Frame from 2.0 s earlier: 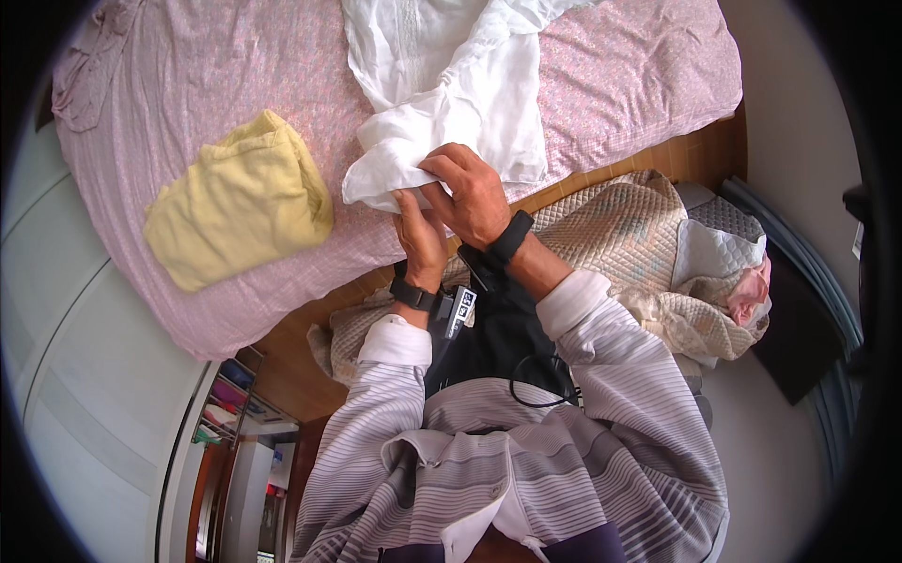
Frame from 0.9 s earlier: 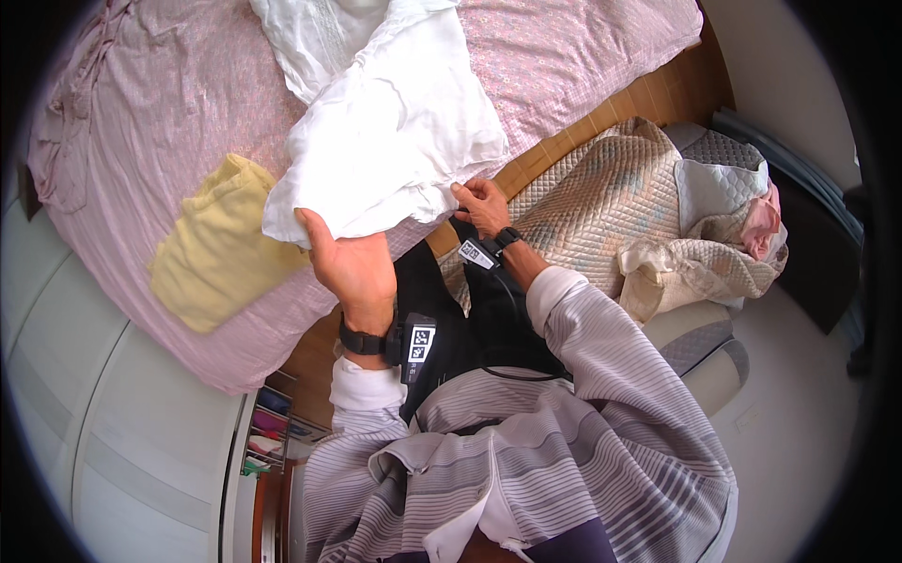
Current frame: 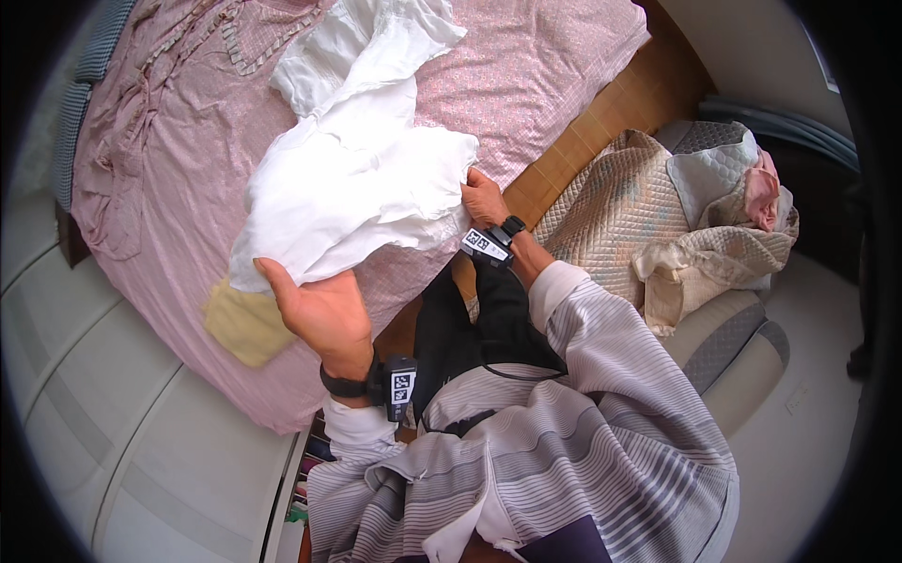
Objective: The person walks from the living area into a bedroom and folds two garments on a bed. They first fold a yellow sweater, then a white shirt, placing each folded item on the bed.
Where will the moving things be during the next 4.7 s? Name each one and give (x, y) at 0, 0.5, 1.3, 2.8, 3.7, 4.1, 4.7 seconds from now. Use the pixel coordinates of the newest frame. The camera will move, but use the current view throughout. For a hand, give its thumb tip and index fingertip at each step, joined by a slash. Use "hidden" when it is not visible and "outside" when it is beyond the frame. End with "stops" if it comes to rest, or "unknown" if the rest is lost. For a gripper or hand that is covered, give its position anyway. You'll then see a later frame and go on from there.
white shirt: (359, 155) (371, 148) (232, 118) (55, 321) (257, 77) (53, 133) (405, 137)
left hand: (258, 263)/(276, 214) (240, 274)/(258, 241) (171, 305)/(166, 285) unknown
right hand: (446, 178)/(443, 172) (500, 158)/(497, 141) unknown

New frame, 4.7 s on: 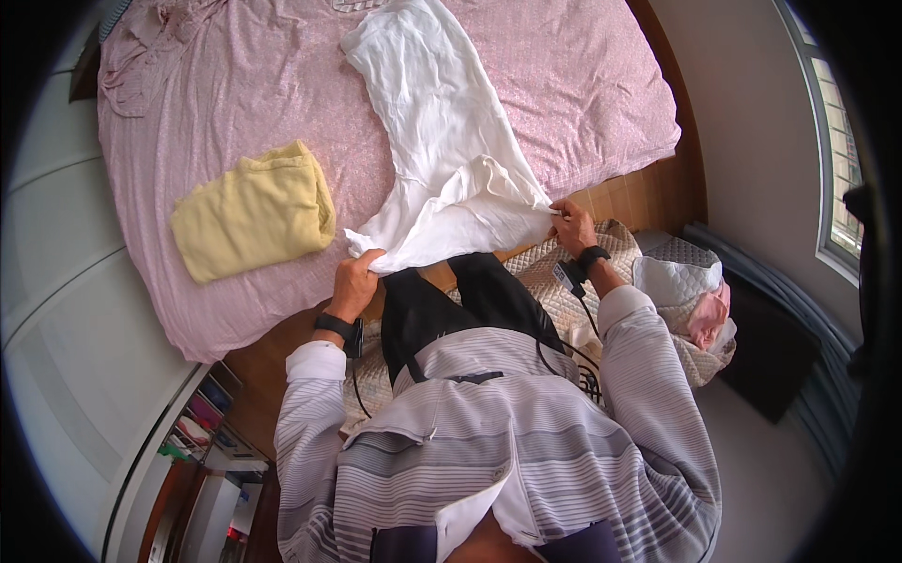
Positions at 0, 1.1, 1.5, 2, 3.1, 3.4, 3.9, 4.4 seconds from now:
white shirt: (444, 141) (446, 157) (450, 161) (450, 162) (451, 145) (449, 144) (447, 133) (431, 97)
left hand: (371, 263)/(382, 250) (371, 273)/(375, 254) (374, 276)/(377, 260) (374, 268)/(366, 262) (494, 246)/(490, 223) (451, 230)/(436, 223) (443, 216)/(439, 213) (403, 184)/(396, 183)
right hand: (553, 217)/(551, 209) (531, 223)/(532, 218) (545, 231)/(547, 224) (528, 217)/(544, 205) (531, 221)/(536, 220) (530, 224)/(534, 226) (539, 203)/(541, 191) (532, 151)/(536, 147)

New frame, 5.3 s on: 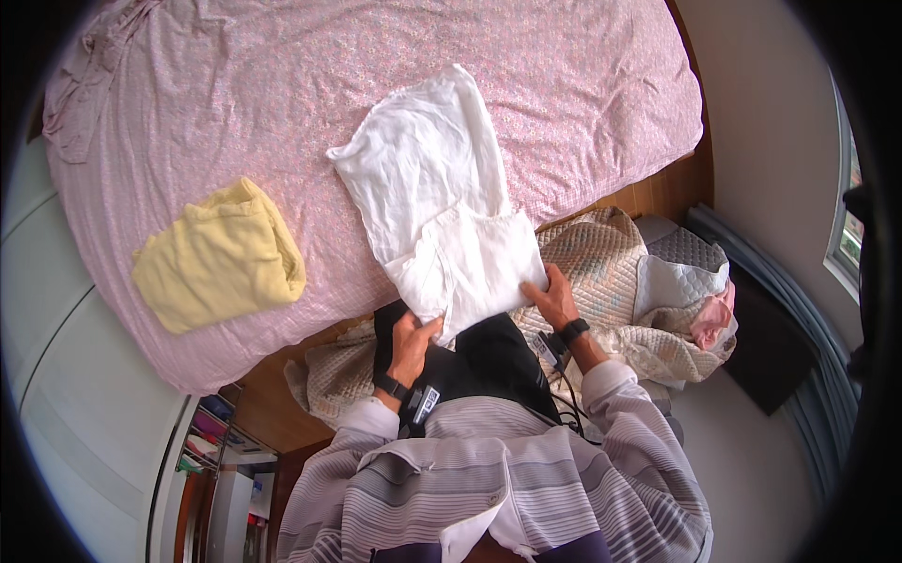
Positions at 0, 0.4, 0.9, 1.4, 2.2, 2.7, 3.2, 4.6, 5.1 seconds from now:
white shirt: (437, 204) (434, 189) (415, 147) (417, 148) (246, 234) (219, 266) (219, 266) hidden hidden
left hand: (439, 317)/(433, 301) (382, 267)/(376, 246) (371, 216)/(335, 210) (387, 202)/(380, 200) (202, 292)/(197, 273) (207, 315)/(201, 315) (253, 386)/(252, 378) outside (299, 553)/(300, 550)
right hand: (525, 283)/(535, 267) (515, 229)/(523, 188) (499, 142)/(520, 122) (470, 152)/(479, 145) (299, 248)/(301, 229) (310, 303)/(314, 285) (346, 313)/(345, 302) (174, 398)/(176, 390) (198, 466)/(198, 462)

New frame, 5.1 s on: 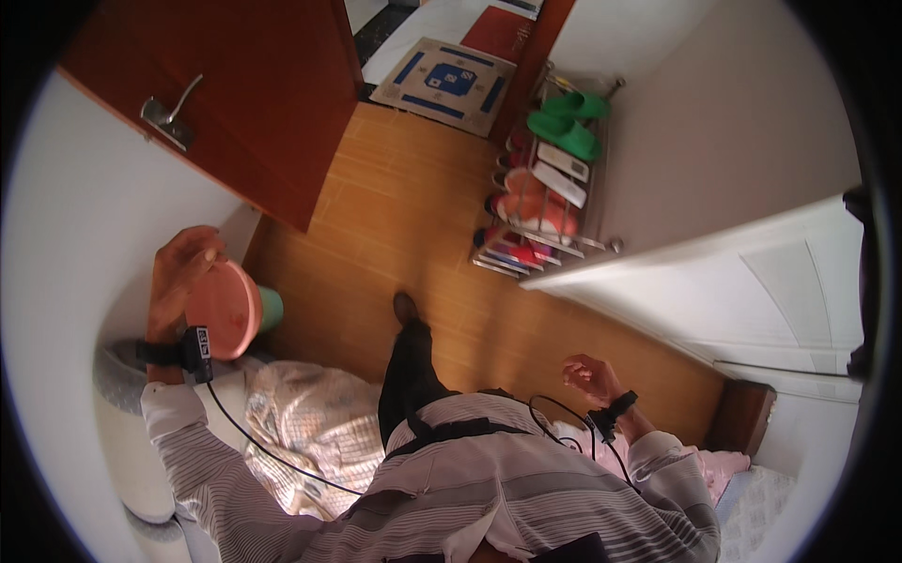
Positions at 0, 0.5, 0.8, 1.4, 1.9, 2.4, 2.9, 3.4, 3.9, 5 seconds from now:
left hand: (209, 248)/(213, 231) (312, 23)/(316, 26) (361, 27)/(365, 27) (374, 0)/(373, 3) outside outside outside outside outside unknown
right hand: (568, 380)/(565, 370) (527, 282)/(527, 274) (515, 150)/(515, 146) (477, 24)/(479, 23) (493, 4)/(494, 6) outside outside outside outside outside

